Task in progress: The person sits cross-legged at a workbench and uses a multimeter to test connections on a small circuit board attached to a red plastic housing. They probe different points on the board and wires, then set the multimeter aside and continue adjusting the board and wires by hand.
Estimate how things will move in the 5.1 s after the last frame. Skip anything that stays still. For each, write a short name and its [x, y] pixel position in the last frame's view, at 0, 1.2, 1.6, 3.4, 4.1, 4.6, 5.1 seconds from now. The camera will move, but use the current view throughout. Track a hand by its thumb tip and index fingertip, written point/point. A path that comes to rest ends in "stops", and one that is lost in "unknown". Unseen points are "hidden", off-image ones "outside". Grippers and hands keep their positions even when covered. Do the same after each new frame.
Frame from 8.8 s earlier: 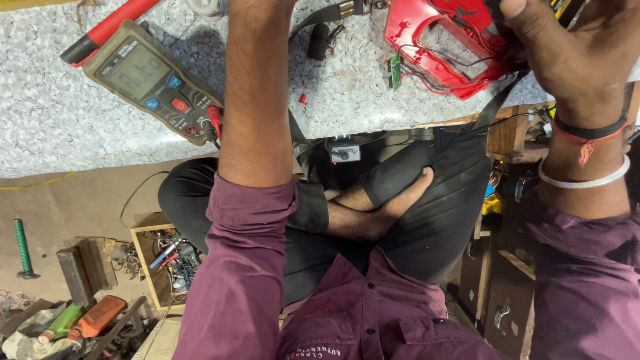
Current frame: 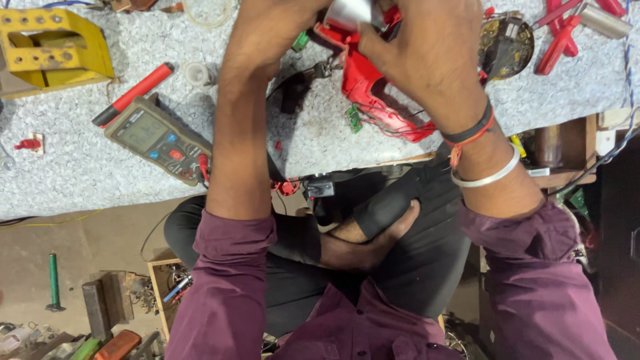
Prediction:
red plastic housing: [372, 82] [371, 81] [370, 86] [395, 97] [376, 107] [377, 103] [386, 98]
black battery with yellow label: hidden hidden hidden [430, 74] [408, 87] [419, 78] [427, 69]
silver reflector cone: [350, 13] outside [355, 4] hidden hidden hidden hidden
left hand: outside/[319, 2] outside outside [369, 52]/[346, 42] [333, 87]/[306, 49] [351, 93]/[309, 47] [352, 95]/[327, 58]

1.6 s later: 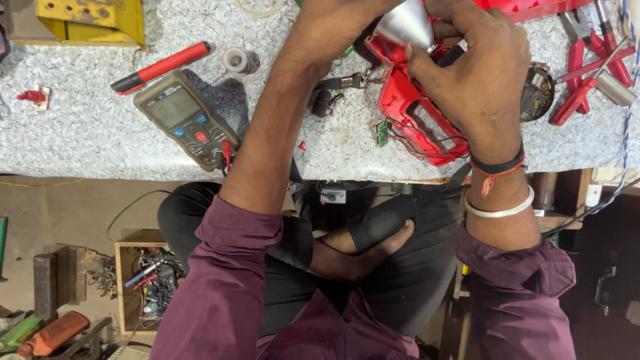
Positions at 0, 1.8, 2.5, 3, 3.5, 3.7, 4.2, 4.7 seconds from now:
red plastic housing: [410, 105] [435, 123] [416, 129] [409, 122] [418, 119] [422, 120] [389, 121] [400, 126]
black battery with yellow label: hidden [465, 101] [444, 109] [457, 106] [463, 99] [456, 99] [412, 108] [388, 108]
left hand: outside [419, 74]/[400, 60] [366, 99]/[351, 58] [384, 108]/[355, 56] [387, 110]/[372, 70] [386, 111]/[372, 75] [357, 88]/[347, 74] [399, 152]/[401, 73]
right hand: [422, 50]/[428, 15] [513, 133]/[519, 110] [469, 132]/[491, 111] [451, 124]/[470, 102] [451, 121]/[476, 97] [448, 128]/[468, 96] [455, 135]/[459, 113] [427, 140]/[431, 112]

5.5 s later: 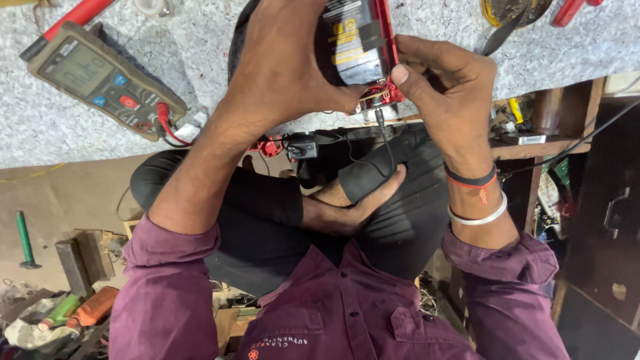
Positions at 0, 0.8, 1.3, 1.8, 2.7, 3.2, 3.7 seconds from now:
red plastic housing: [360, 65] [354, 89] [336, 73] [338, 65] [339, 78] stops
black battery with yellow label: [355, 42] [374, 48] [376, 50] [381, 42] [387, 53] stops
left hand: [353, 88]/[341, 1] [351, 72]/[328, 41] [290, 24]/[284, 28] [286, 15]/[282, 31] [276, 61]/[257, 37] [289, 60]/[274, 54] [289, 31]/[273, 39]
right hand: [396, 72]/[398, 42] [400, 71]/[399, 53] [394, 62]/[405, 37] [388, 56]/[397, 12] [450, 16]/[462, 40] [416, 52]/[433, 52] [351, 78]/[359, 64]

